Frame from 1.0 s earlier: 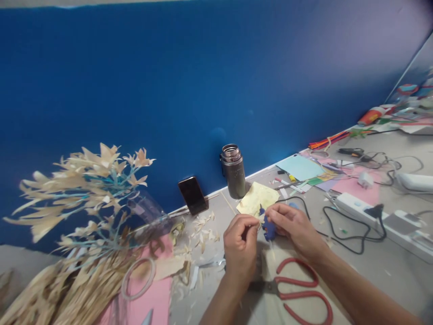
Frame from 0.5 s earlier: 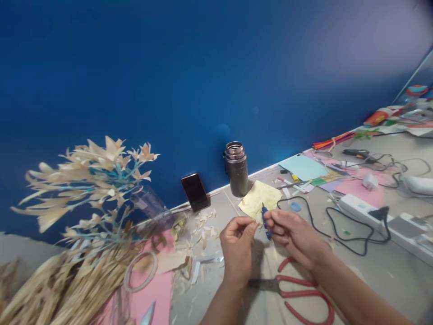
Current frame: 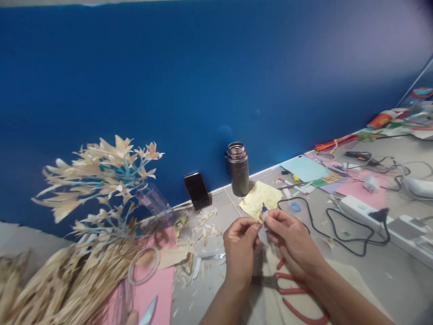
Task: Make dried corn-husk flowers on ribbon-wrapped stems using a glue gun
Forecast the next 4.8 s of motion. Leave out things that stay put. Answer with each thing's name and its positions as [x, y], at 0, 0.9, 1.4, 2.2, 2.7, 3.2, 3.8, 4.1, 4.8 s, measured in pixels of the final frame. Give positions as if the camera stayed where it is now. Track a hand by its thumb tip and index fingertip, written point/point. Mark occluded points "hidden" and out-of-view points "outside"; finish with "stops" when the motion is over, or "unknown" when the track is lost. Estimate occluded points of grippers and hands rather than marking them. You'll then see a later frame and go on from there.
small corn-husk flower piece: [261, 220] [260, 234] [262, 233] [263, 234] [264, 229] [263, 227] [265, 230] [266, 229] [255, 219]
left hand: [258, 224]/[258, 226] [261, 236]/[260, 232] [264, 239]/[263, 232] [266, 238]/[266, 237] [259, 232]/[264, 239] [259, 230]/[259, 226] [260, 233]/[264, 237] [260, 235]/[265, 239] [252, 223]/[252, 226]
right hand: [265, 218]/[268, 224] [270, 233]/[264, 240] [272, 230]/[266, 238] [274, 233]/[266, 240] [275, 228]/[268, 230] [265, 225]/[268, 234] [266, 227]/[271, 238] [266, 226]/[272, 238] [260, 219]/[260, 226]

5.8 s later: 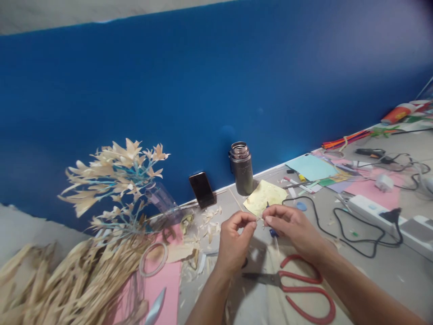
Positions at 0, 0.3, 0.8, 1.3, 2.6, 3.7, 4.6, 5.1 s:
small corn-husk flower piece: [260, 218] [261, 220] [261, 223] [264, 228] [247, 246] [213, 250] [207, 251] [214, 252]
small corn-husk petal: hidden hidden hidden hidden hidden hidden [219, 213] [225, 240]
left hand: [255, 222]/[257, 224] [256, 225]/[258, 224] [260, 226]/[261, 228] [264, 230]/[264, 235] [244, 235]/[244, 246] [212, 245]/[216, 256] [207, 245]/[212, 256] [216, 245]/[216, 254]
right hand: [263, 218]/[264, 222] [262, 220]/[264, 225] [262, 220]/[265, 227] [263, 221]/[270, 232] [251, 244]/[256, 251] [227, 206]/[226, 210] [221, 211]/[223, 213] [230, 247]/[227, 249]

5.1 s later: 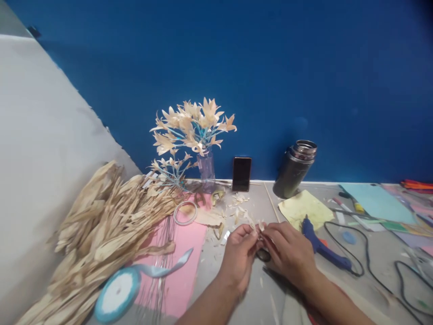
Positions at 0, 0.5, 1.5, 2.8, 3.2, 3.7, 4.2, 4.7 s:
blue hot glue gun: [318, 244] [318, 244] [318, 244] [318, 244] [321, 240] [340, 233] [324, 219] [315, 215]
small corn-husk flower piece: [255, 233] [257, 234] [263, 241] [271, 219] [282, 203] stops
small corn-husk petal: [261, 227] [263, 232] [270, 240] [275, 219] [286, 202] [284, 202] [286, 208] [285, 206]
left hand: [260, 229]/[255, 236] [259, 233]/[252, 235] [268, 239]/[261, 244] [278, 216]/[267, 217] [287, 201]/[280, 202] [286, 203]/[280, 204] [279, 208]/[284, 210] [277, 207]/[283, 209]
right hand: [266, 236]/[261, 236] [273, 227]/[270, 231] [273, 234]/[274, 237] [332, 245]/[330, 236] [321, 248]/[317, 236] [335, 243]/[329, 246] [316, 222]/[316, 237] [309, 220]/[312, 234]

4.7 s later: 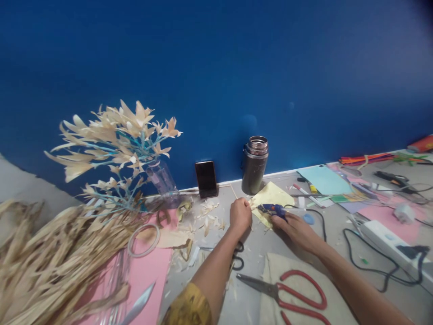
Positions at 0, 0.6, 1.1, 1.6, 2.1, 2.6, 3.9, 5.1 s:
blue hot glue gun: [276, 210] [273, 212] [273, 214] [276, 214] [282, 222] [278, 231] stops
small corn-husk flower piece: [250, 206] [250, 204] [250, 205] [251, 205] [250, 196] [271, 213] [254, 213] [243, 247]
small corn-husk petal: [254, 205] [252, 203] [253, 204] [253, 204] [251, 193] [273, 208] hidden [253, 250]
left hand: [246, 208]/[252, 209] [246, 209]/[252, 210] [246, 208]/[252, 210] [247, 209]/[252, 210] [253, 195]/[249, 198] [275, 204]/[265, 207] [259, 215]/[255, 216] [245, 249]/[237, 248]
right hand: [274, 216]/[279, 228] [272, 217]/[272, 226] [272, 217]/[272, 228] [272, 217]/[271, 226] [282, 226]/[283, 227] [276, 213]/[274, 212] [272, 197]/[271, 200] [256, 248]/[260, 249]

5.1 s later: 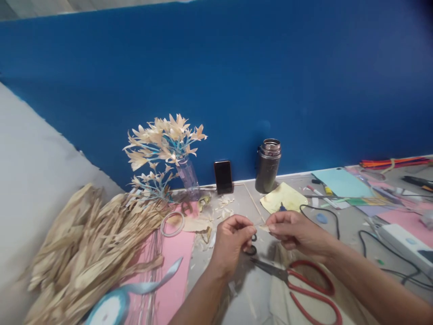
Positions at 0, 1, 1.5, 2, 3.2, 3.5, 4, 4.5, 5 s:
small corn-husk flower piece: [256, 227] [248, 222] [253, 227] [255, 230] [258, 233] [258, 234] [259, 235] [260, 235] [255, 231]
small corn-husk petal: [265, 229] [261, 225] [267, 220] [263, 229] [264, 235] [265, 236] [266, 237] [266, 237] [258, 229]
left hand: [258, 228]/[252, 228] [252, 227]/[245, 224] [252, 230]/[252, 230] [254, 235]/[255, 223] [255, 235]/[260, 230] [255, 235]/[260, 232] [256, 237]/[260, 235] [257, 237]/[260, 238] [250, 232]/[253, 234]
right hand: [267, 226]/[271, 231] [262, 227]/[260, 223] [272, 218]/[272, 220] [271, 230]/[267, 232] [271, 233]/[266, 237] [271, 233]/[266, 239] [272, 235]/[266, 238] [274, 236]/[265, 240] [270, 231]/[269, 232]

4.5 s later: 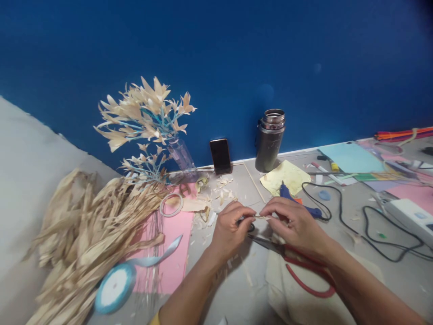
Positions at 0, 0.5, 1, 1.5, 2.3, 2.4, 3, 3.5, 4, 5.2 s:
small corn-husk petal: [262, 217] [255, 209] [258, 214] [260, 212] [256, 208] [255, 206] [259, 215] [257, 220] [261, 215] [260, 215]
left hand: [253, 217]/[257, 218] [246, 212]/[250, 214] [258, 217]/[254, 216] [256, 214]/[255, 219] [256, 213]/[252, 218] [254, 211]/[251, 216] [260, 218]/[257, 219] [257, 215]/[255, 222] [263, 221]/[258, 221] [261, 220]/[260, 224]
right hand: [271, 216]/[262, 220] [268, 211]/[266, 212] [263, 210]/[263, 217] [265, 208]/[267, 218] [269, 208]/[266, 214] [269, 209]/[267, 215] [267, 212]/[263, 217] [267, 221]/[258, 224] [265, 213]/[263, 217] [268, 212]/[261, 217]

